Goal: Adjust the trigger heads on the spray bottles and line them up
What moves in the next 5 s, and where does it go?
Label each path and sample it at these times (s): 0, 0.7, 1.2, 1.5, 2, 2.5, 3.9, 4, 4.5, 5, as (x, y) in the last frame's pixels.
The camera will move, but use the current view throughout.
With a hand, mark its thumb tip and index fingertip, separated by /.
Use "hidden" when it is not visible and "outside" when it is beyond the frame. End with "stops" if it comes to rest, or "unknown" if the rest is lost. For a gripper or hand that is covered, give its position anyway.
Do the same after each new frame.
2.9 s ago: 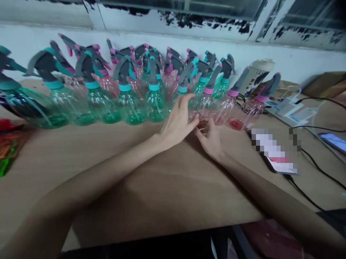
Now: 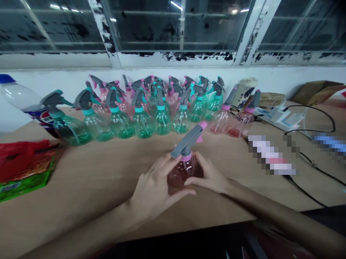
pink spray bottle with grey trigger head: (185, 163) (169, 159) (169, 155) (168, 155) (165, 155) (166, 153) stops
left hand: (191, 192)/(180, 159) (176, 147)/(186, 133) (177, 147)/(186, 138) (178, 148)/(188, 138) (178, 145)/(182, 143) (179, 147)/(183, 137) unknown
right hand: (184, 184)/(184, 155) (182, 184)/(173, 154) (189, 148)/(186, 139) (190, 148)/(188, 142) (192, 148)/(189, 141) (192, 149)/(190, 141) (189, 155)/(186, 143) stops

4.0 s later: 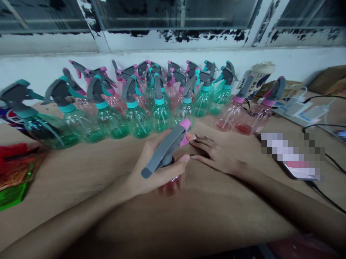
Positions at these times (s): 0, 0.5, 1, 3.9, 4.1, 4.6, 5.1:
pink spray bottle with grey trigger head: (168, 165) (168, 166) (169, 166) (168, 163) (169, 162) (170, 160) (216, 122)
left hand: (186, 158)/(194, 138) (186, 158)/(188, 145) (186, 157)/(193, 140) (188, 154)/(190, 138) (189, 156)/(188, 135) (190, 160)/(179, 121) (157, 159)/(158, 148)
right hand: (194, 158)/(189, 143) (195, 158)/(190, 144) (195, 158)/(190, 143) (194, 159)/(189, 143) (188, 174)/(182, 149) (160, 197)/(167, 157) (211, 136)/(218, 117)

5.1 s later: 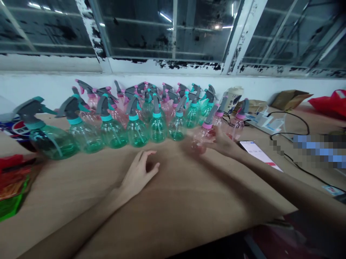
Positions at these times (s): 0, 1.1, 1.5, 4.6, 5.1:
pink spray bottle with grey trigger head: (205, 132) (199, 119) stops
pink spray bottle with grey trigger head: (218, 117) (218, 117) (217, 118) (156, 158) (152, 162)
left hand: (157, 164)/(157, 155) (158, 167)/(160, 159) (158, 166)/(159, 159) (167, 160)/(175, 151) unknown
right hand: (202, 143)/(206, 128) (212, 124)/(219, 117) (211, 121)/(220, 115) (175, 168)/(173, 155) (175, 168)/(172, 154)

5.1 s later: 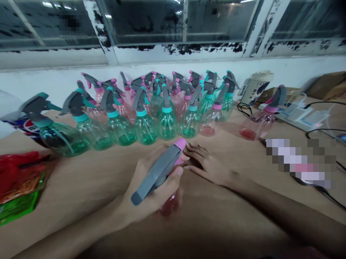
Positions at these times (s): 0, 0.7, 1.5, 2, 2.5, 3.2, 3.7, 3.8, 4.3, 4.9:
pink spray bottle with grey trigger head: (166, 180) (172, 176) (172, 172) (172, 172) (173, 175) (174, 175) (170, 176) (170, 172) (174, 174) (171, 176)

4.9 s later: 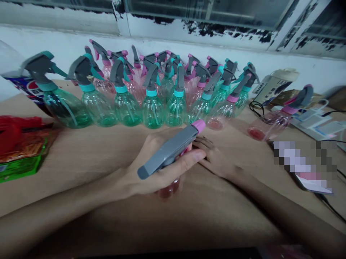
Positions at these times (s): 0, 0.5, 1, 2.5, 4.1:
pink spray bottle with grey trigger head: (170, 162) (173, 160) (176, 155) (250, 108) (250, 108)
pink spray bottle with grey trigger head: (283, 117) (283, 117) (283, 117) (284, 111) (293, 111)
left hand: (200, 153)/(188, 161) (202, 153)/(200, 147) (202, 158)/(196, 141) (179, 152)/(180, 142) (179, 147)/(175, 139)
right hand: (193, 156)/(187, 142) (192, 156)/(187, 143) (182, 190)/(176, 156) (242, 122)/(250, 108) (280, 111)/(291, 107)

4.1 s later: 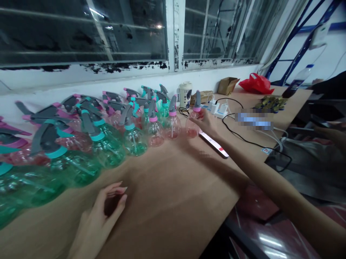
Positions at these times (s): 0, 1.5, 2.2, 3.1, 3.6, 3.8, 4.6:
pink spray bottle with grey trigger head: (195, 117) outside outside outside outside outside outside
left hand: (124, 197)/(119, 187) (93, 202)/(86, 183) (88, 206)/(90, 186) (89, 205)/(90, 189) (93, 203)/(91, 189) (90, 205)/(88, 195) (94, 204)/(93, 185)
right hand: (191, 118)/(196, 112) outside/(97, 205) (119, 257)/(106, 209) (133, 216)/(116, 209) (127, 209)/(115, 201) stops

